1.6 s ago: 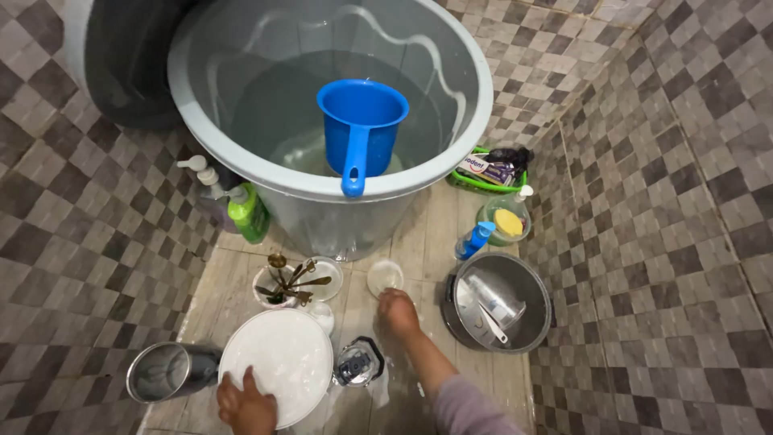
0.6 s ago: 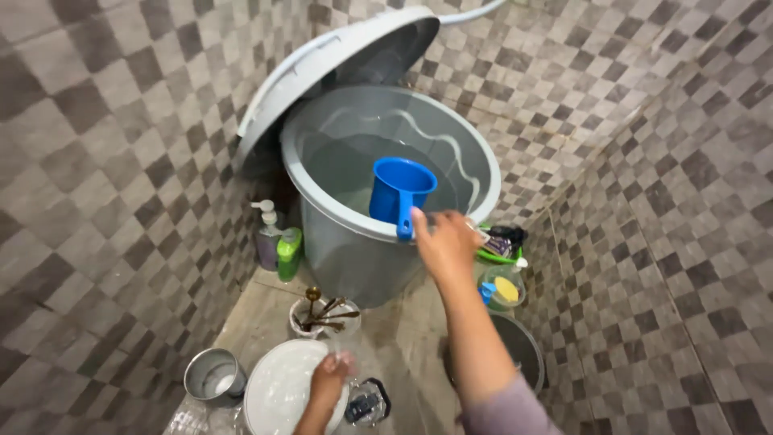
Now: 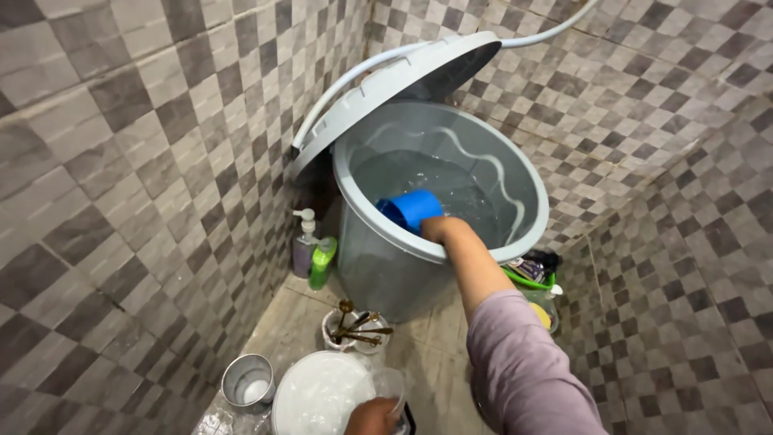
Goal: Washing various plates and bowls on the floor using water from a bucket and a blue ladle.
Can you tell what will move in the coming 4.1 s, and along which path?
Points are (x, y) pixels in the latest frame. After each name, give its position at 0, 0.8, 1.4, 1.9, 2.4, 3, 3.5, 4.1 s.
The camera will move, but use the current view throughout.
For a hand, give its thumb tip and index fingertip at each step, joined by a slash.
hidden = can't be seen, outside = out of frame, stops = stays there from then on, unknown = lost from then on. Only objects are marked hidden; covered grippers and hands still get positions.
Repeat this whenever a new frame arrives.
blue plastic ladle: (413, 211) (514, 226) (448, 391) (450, 429) (469, 420) (481, 410) (480, 414) (486, 399)
clear plastic bowl: (385, 389) (391, 406) (379, 380) (382, 390) (414, 412) (425, 383) (409, 394) hidden
clear round plastic lid: (370, 336) (370, 336) (370, 336) (370, 336) (370, 336) (370, 336) (370, 336) (389, 352)
left hand: (395, 416)/(398, 403) (396, 426)/(407, 411) (390, 398)/(397, 394) (400, 408)/(401, 409) (415, 392)/(414, 393) (430, 407)/(431, 406) (428, 416)/(425, 412) (398, 374)/(398, 377)
right hand: (432, 242)/(432, 240) (585, 278)/(594, 288) outside outside outside outside outside outside

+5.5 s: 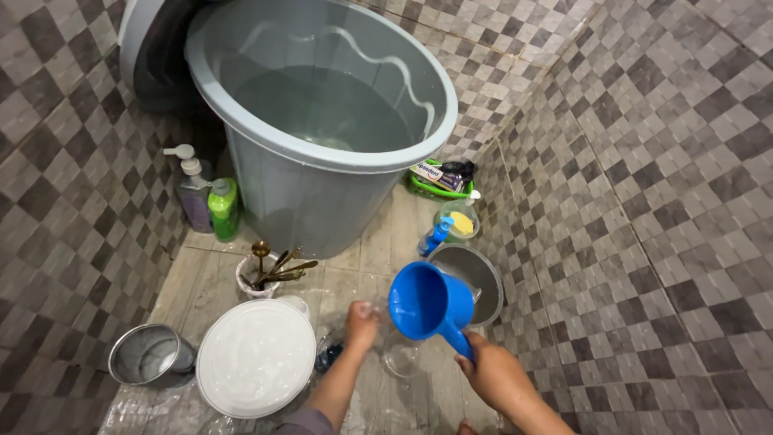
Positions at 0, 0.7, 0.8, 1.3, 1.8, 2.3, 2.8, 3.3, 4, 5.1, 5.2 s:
blue plastic ladle: (429, 302) (434, 306) (436, 305) (444, 292) (441, 284) (446, 260) (478, 248) (501, 242) (466, 265) (374, 117) (366, 130)
clear plastic bowl: (402, 355) (374, 324) (367, 312) (390, 306) (381, 286) (381, 314) (409, 306) hidden hidden hidden hidden
small translucent plastic cup: (295, 309) (295, 309) (295, 309) (295, 309) (295, 309) (295, 309) (295, 309) (295, 309) (293, 290) (286, 354) (271, 358)
left hand: (378, 311)/(370, 300) (378, 355)/(381, 351) (376, 339)/(379, 334) (393, 312)/(394, 311) (398, 319)/(396, 317) (366, 302)/(357, 304) (394, 295)/(390, 294) (441, 289)/(430, 265) (305, 292)/(295, 282) (284, 353)/(279, 338) (276, 357)/(263, 345)
right hand: (459, 356)/(466, 336) (468, 359)/(471, 336) (467, 358)/(474, 335) (469, 353)/(477, 338) (467, 356)/(469, 329) (478, 349)/(476, 327) (499, 340)/(507, 314) (526, 334)/(537, 308) (495, 347)/(508, 322) (388, 148)/(383, 139) (372, 152)/(375, 151)

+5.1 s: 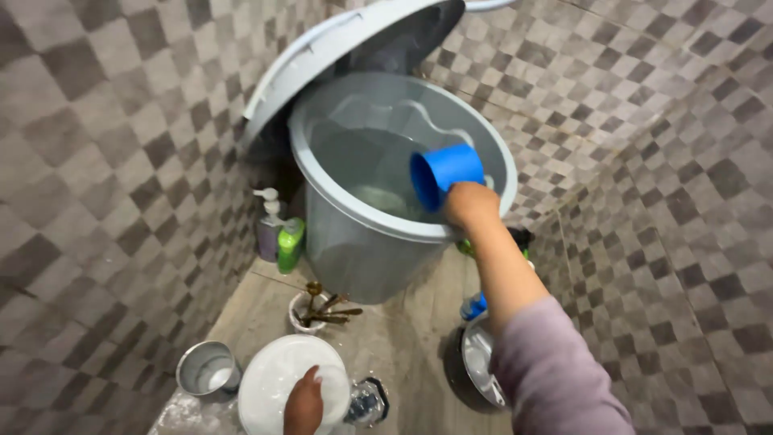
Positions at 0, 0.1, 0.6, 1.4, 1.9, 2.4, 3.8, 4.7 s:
blue plastic ladle: (446, 175) (436, 184) (399, 168) (470, 354) (434, 382) (427, 396) (457, 405) (465, 372)
small translucent plastic cup: (324, 382) (308, 382) (311, 383) (305, 397) (319, 398) (325, 388) (388, 336) (388, 336)
left hand: (320, 379)/(319, 363) (312, 381)/(303, 366) (331, 413)/(303, 362) (336, 392)/(287, 363) (346, 391)/(292, 355) (348, 383)/(295, 351) (397, 380)/(403, 376) (398, 355)/(400, 350)
right hand: (454, 205)/(451, 196) (438, 205)/(441, 204) (439, 170)/(447, 187) (564, 418)/(561, 434) outside outside outside (499, 427)/(504, 420)

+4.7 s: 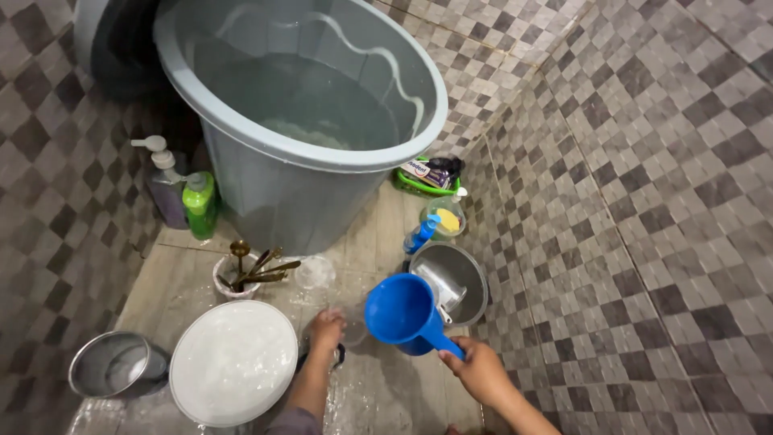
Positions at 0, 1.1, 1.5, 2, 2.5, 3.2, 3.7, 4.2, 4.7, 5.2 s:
blue plastic ladle: (405, 313) (418, 321) (415, 306) (412, 314) (434, 304) (415, 283) (415, 280) (425, 270) (428, 266) (425, 262)
small translucent plastic cup: (315, 273) (360, 294) (353, 281) (353, 281) (356, 261) hidden hidden hidden hidden hidden
left hand: (341, 314)/(342, 309) (349, 306)/(347, 304) (357, 330)/(360, 327) (368, 322)/(372, 316) (358, 276)/(332, 261) (363, 307)/(364, 307) (361, 303)/(358, 300) (366, 289)/(357, 285) (365, 282)/(355, 273) (383, 305)/(371, 284)
right hand: (442, 354)/(446, 347) (460, 361)/(463, 363) (449, 352)/(456, 344) (450, 369)/(455, 354) (484, 363)/(491, 352) (442, 336)/(448, 315) (440, 340)/(446, 322) (444, 339)/(451, 317) stops

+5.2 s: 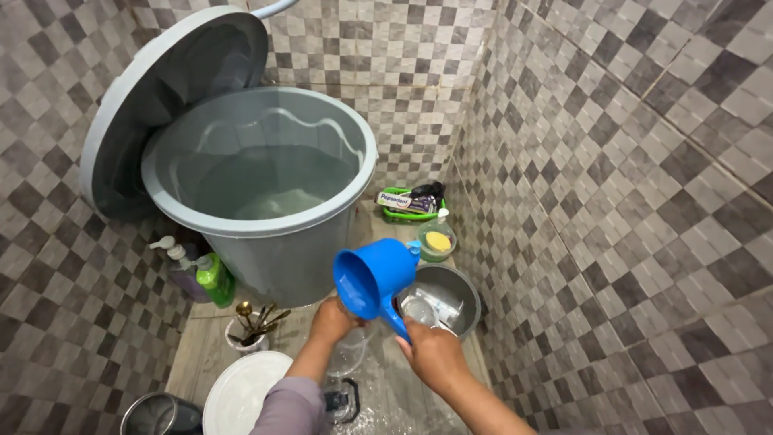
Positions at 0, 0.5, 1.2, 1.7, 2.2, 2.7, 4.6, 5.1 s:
blue plastic ladle: (373, 278) (374, 277) (366, 274) (359, 258) (423, 213) (437, 209) (276, 208) (218, 180)
left hand: (367, 323)/(355, 306) (361, 322)/(334, 296) (342, 319)/(341, 316) (335, 315)/(329, 310) (360, 310)/(358, 310) (434, 309)/(425, 303) unknown
right hand: (399, 341)/(407, 321) (399, 337)/(406, 319) (396, 343)/(401, 324) (404, 332)/(405, 322) (443, 302)/(450, 288) (457, 296)/(466, 283) (287, 218)/(294, 222) (271, 198)/(283, 198)

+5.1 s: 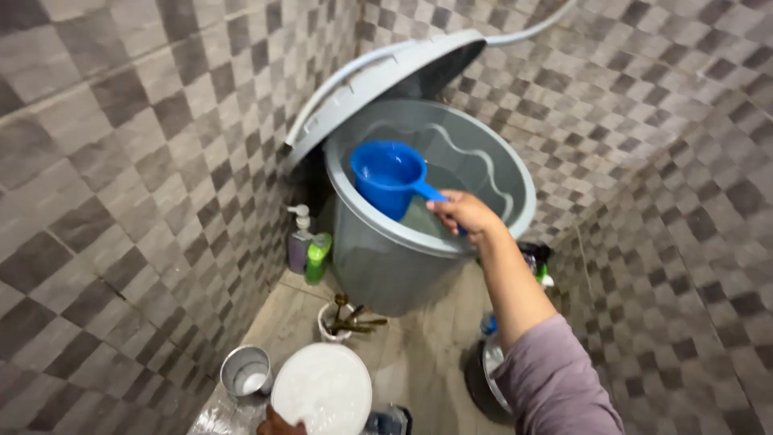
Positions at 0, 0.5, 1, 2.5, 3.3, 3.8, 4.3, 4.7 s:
blue plastic ladle: (389, 176) (414, 193) (387, 327) (437, 393) (481, 388) (471, 392) (467, 394) (492, 383)
white plate: (321, 390) (321, 397) (317, 407) (386, 380) (400, 389) (401, 397) (409, 397) (406, 371)
right hand: (429, 211)/(438, 216) (465, 240)/(474, 241) (420, 383)/(424, 382) outside outside/(506, 433) outside/(497, 428) outside/(493, 431) outside/(517, 423)

